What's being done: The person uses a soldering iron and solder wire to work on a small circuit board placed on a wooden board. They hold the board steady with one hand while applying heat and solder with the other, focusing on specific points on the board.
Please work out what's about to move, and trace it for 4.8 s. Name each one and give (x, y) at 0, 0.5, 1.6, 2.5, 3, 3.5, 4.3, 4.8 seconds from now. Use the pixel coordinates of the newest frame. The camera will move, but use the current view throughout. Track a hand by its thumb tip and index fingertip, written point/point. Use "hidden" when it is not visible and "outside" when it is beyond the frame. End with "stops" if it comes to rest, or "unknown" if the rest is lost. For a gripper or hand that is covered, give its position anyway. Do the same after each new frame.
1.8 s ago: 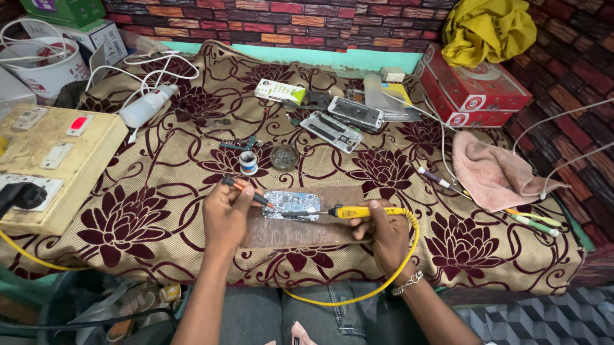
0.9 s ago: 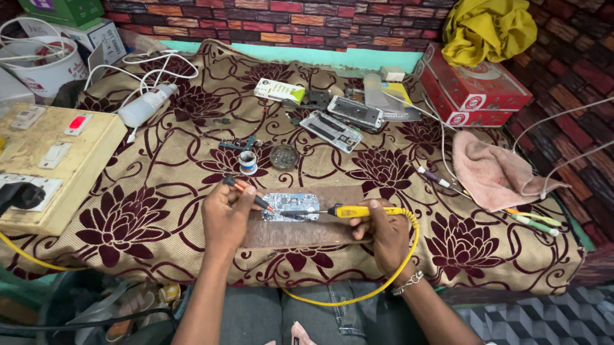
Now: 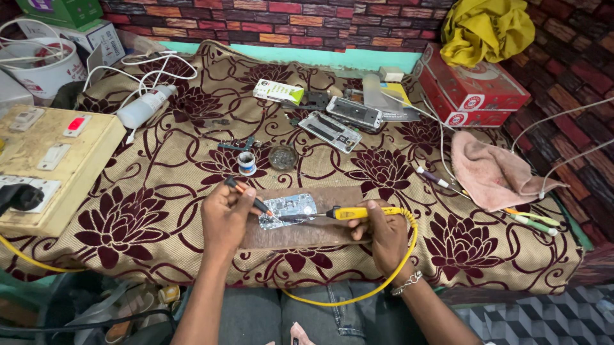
yellow soldering iron: (350, 213) (351, 213) (356, 217) (357, 218) stops
small blue circuit board: (288, 211) (288, 210) (290, 214) (298, 219) stops
right hand: (373, 202)/(356, 210) (374, 203)/(359, 210) (380, 204)/(365, 212) (380, 207)/(367, 216) stops

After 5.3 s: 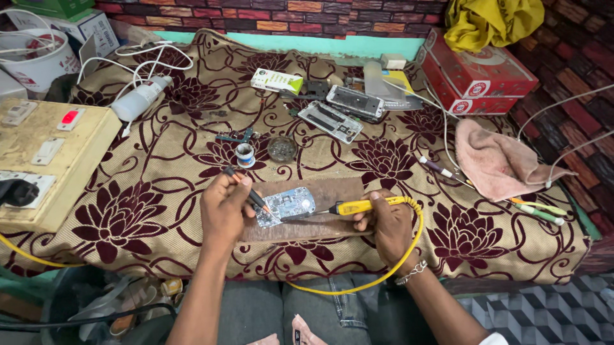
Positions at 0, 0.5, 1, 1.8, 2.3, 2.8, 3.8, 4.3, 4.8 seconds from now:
left hand: (247, 179)/(250, 184) (251, 180)/(252, 184) (255, 182)/(255, 187) (259, 183)/(256, 186) stops

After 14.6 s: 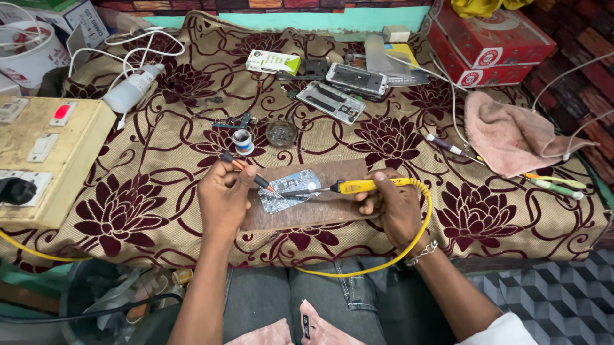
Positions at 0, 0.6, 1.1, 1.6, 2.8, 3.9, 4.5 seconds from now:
right hand: (379, 174)/(368, 179) (379, 177)/(368, 180) (380, 182)/(365, 182) (388, 177)/(369, 178) stops

